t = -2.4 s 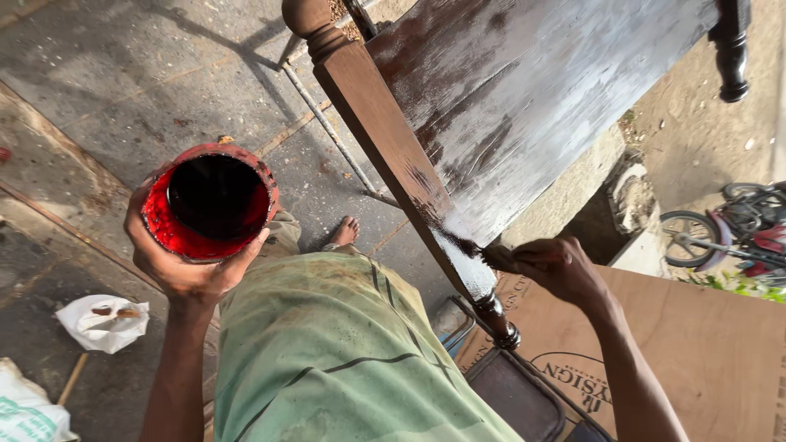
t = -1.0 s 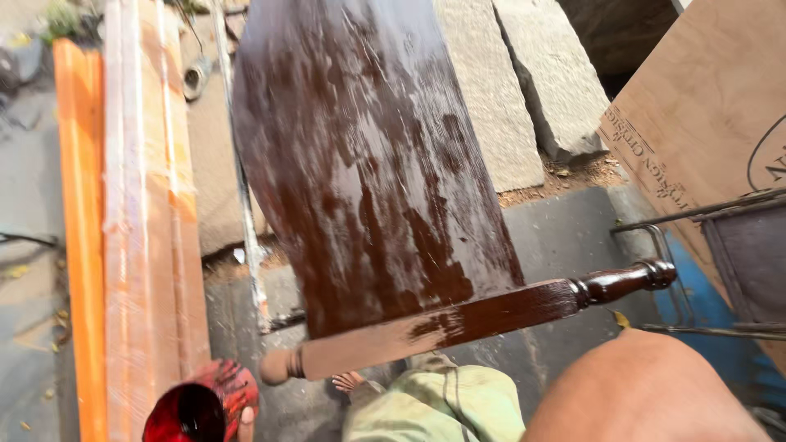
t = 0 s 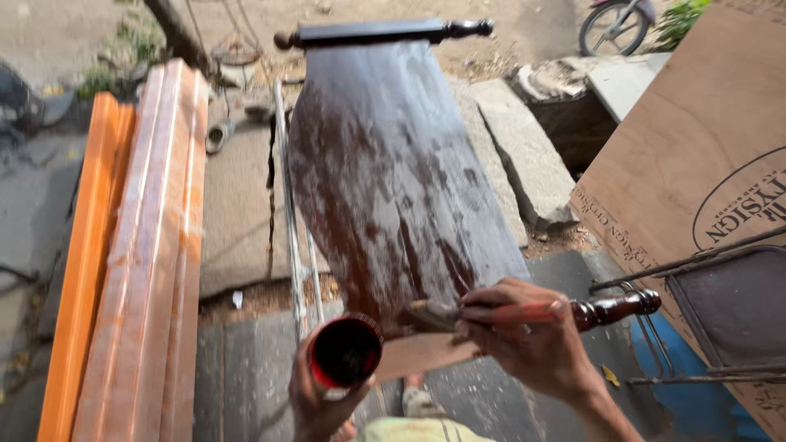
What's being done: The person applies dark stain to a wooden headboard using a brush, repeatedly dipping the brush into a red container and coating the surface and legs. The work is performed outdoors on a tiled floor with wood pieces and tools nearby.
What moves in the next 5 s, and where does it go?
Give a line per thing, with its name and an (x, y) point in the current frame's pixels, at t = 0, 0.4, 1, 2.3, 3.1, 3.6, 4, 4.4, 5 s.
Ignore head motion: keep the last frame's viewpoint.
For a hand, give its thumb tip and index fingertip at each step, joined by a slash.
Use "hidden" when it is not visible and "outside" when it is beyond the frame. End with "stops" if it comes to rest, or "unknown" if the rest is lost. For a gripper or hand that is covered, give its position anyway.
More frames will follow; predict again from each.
red stain container: (345, 354) (383, 348) (369, 349) (207, 440) outside outside outside outside outside
red-handled paintbrush: (473, 316) (402, 332) (453, 319) (411, 357) (384, 361) (427, 360) (331, 375) (310, 398) (490, 333)
left hand: (368, 373)/(313, 327) (408, 381)/(357, 320) (393, 379)/(338, 323) outside outside outside outside outside outside
right hand: (458, 323)/(460, 301) (390, 344)/(395, 330) (471, 312)/(473, 299) (424, 365)/(417, 351) (383, 375)/(375, 358) (428, 365)/(424, 347) (329, 387)/(325, 376) (307, 395)/(318, 393) (498, 337)/(494, 322)

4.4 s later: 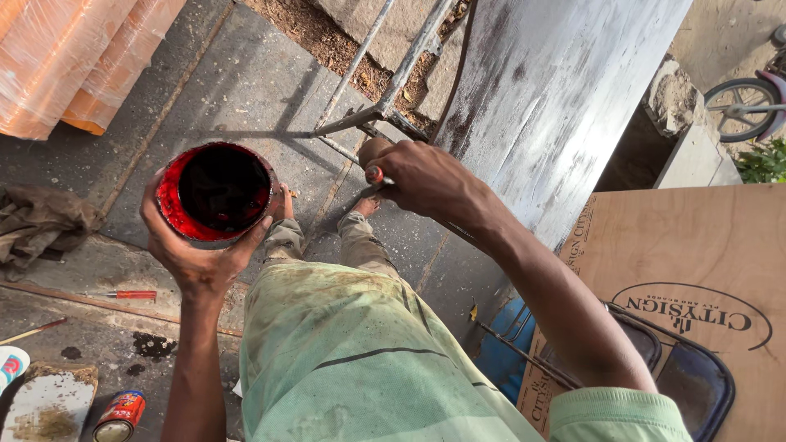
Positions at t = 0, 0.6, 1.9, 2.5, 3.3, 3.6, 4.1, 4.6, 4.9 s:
red stain container: (219, 194) (234, 171) (303, 167) (314, 170) (297, 166) (298, 153) (312, 111) (228, 61) (223, 57)
red-handled paintbrush: (376, 179) (535, 255) (497, 226) (523, 221) (421, 206) (587, 311) (468, 262) (512, 266) (448, 205)
left hand: (265, 219)/(164, 181) (281, 206)/(194, 154) (333, 206)/(275, 137) (340, 208)/(285, 143) (315, 209)/(264, 148) (310, 195)/(297, 132) (330, 157)/(300, 97) (241, 124)/outside (241, 118)/outside
right hand: (377, 175)/(384, 182) (541, 263)/(546, 251) (499, 236)/(500, 222) (536, 229)/(523, 218) (420, 218)/(431, 206) (597, 307)/(600, 309) (462, 255)/(470, 258) (512, 252)/(509, 253) (450, 192)/(443, 197)

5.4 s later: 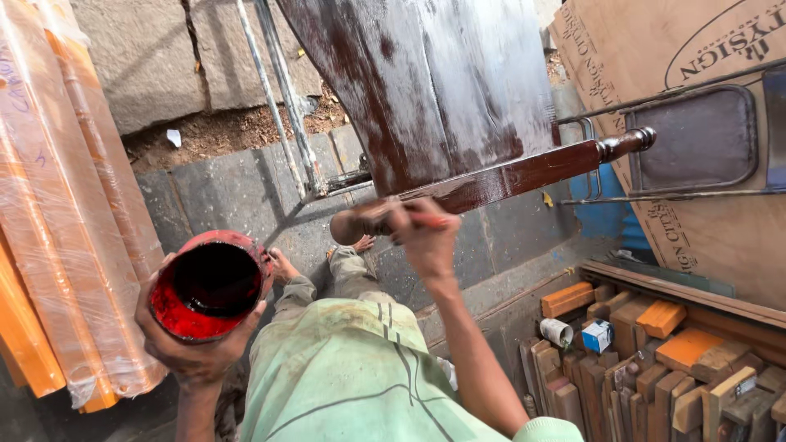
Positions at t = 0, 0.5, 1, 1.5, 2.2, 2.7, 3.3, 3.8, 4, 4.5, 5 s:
red stain container: (211, 289) (224, 279) (242, 274) (253, 266) (257, 268) (251, 269) (240, 279) (238, 285) (245, 274) (260, 261) (272, 234)
red-handled paintbrush: (403, 219) (439, 199) (529, 187) (498, 186) (508, 182) (423, 221) (424, 254) (430, 242) (405, 263) (673, 154) (432, 259)
left hand: (260, 304)/(161, 273) (272, 297)/(173, 266) (286, 294)/(193, 258) (297, 289)/(206, 250) (300, 288)/(210, 251) (298, 290)/(201, 258) (289, 297)/(191, 267) (284, 299)/(185, 272) (288, 296)/(195, 265) (303, 285)/(218, 244) (312, 265)/(237, 215)
right hand: (398, 201)/(401, 203) (436, 186)/(441, 199) (526, 174)/(528, 174) (494, 170)/(497, 178) (514, 161)/(516, 169) (410, 227)/(423, 217) (420, 261)/(426, 248) (424, 252)/(427, 241) (407, 265)/(409, 250) (652, 154)/(659, 150) (441, 260)/(434, 248)

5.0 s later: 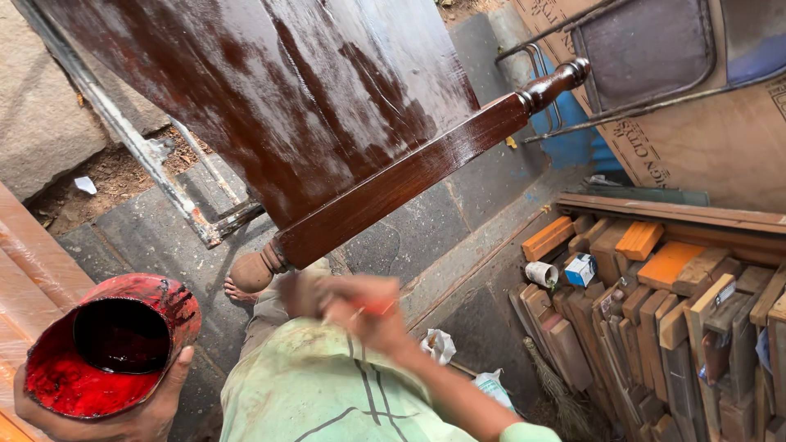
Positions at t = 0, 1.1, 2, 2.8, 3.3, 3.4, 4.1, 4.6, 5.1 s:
red stain container: (113, 346) (156, 298) outside outside outside outside (237, 380) (205, 319) (56, 288)
red-handled paintbrush: (334, 298) (608, 104) hidden outside outside outside outside (320, 393) (265, 321)
left hand: (189, 353)/(43, 353) (231, 328)/(111, 310) (132, 430)/outside outside outside outside (236, 415)/(220, 337) (216, 358)/(186, 278) (104, 321)/outside
right hand: (344, 298)/(336, 285) (604, 102)/(607, 94) outside outside outside/(481, 441) outside outside/(310, 440) (335, 425)/(343, 405) (251, 344)/(260, 327)

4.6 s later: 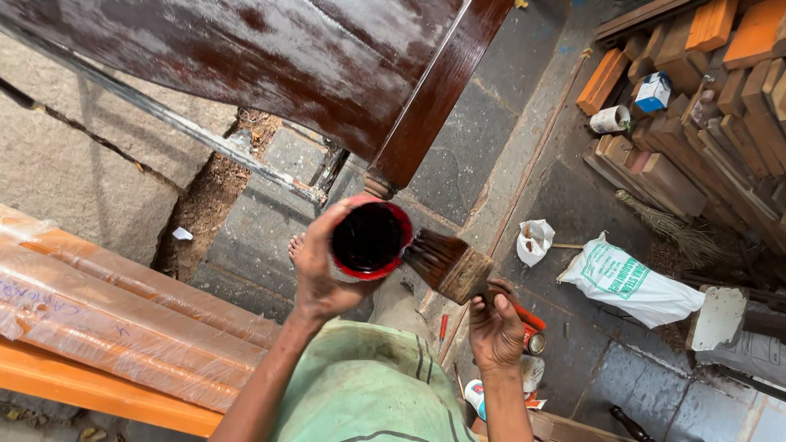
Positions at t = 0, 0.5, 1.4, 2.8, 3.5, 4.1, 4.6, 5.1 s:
red stain container: (368, 238) (249, 267) (195, 300) (264, 256) (286, 271) (251, 230) (188, 137) (136, 117)
red-handled paintbrush: (473, 280) (401, 239) (355, 216) (409, 244) (400, 249) (384, 237) (425, 255) (427, 270)
left hand: (389, 269)/(342, 207) (290, 283)/(200, 254) (245, 310)/(143, 292) (301, 291)/(221, 236) (329, 289)/(237, 244) (289, 259)/(211, 213) (223, 189)/(151, 105) (182, 170)/(89, 72)
right hand: (500, 296)/(497, 281) (399, 262)/(401, 244) (361, 238)/(353, 223) (423, 258)/(421, 257) (410, 255)/(407, 254) (404, 256)/(402, 254) (432, 276)/(426, 274) (421, 278)/(430, 270)

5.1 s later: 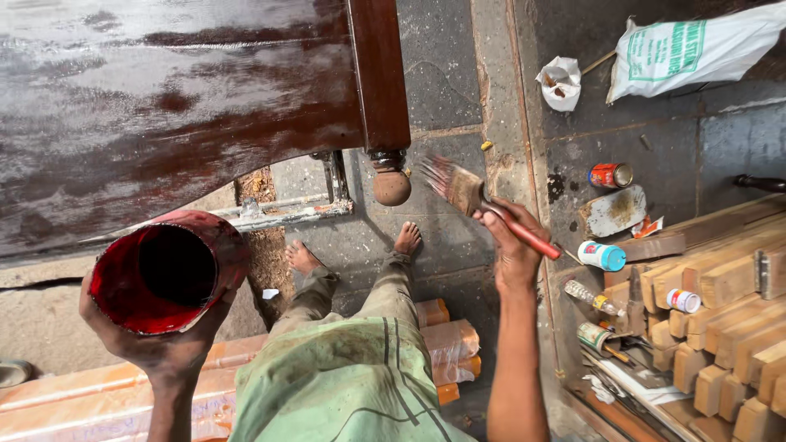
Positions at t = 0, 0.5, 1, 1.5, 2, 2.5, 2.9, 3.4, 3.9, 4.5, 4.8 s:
red stain container: (168, 271) (144, 293) (204, 242) (237, 179) (226, 172) (226, 235) (208, 218) (154, 272) (123, 372) outside outside
red-handled paintbrush: (483, 205) (453, 172) (491, 186) (420, 203) (472, 190) outside (430, 184) (446, 202) (322, 188) (305, 167) (315, 179)
left hand: (233, 280)/(110, 269) (211, 306)/(82, 292) (264, 260)/(147, 236) (296, 211)/(170, 188) (287, 212)/(167, 183) (280, 232)/(156, 208) (279, 240)/(150, 216) (229, 284)/(99, 277) (195, 370)/(53, 385) (197, 429)/outside (236, 413)/outside
right hand: (482, 215)/(486, 202) (460, 184)/(460, 166) (498, 194)/(496, 180) (450, 210)/(445, 203) (486, 189)/(477, 188) outside (455, 176)/(446, 178) (454, 221)/(455, 201) (320, 197)/(317, 183) (322, 171)/(321, 156) (328, 187)/(321, 172)

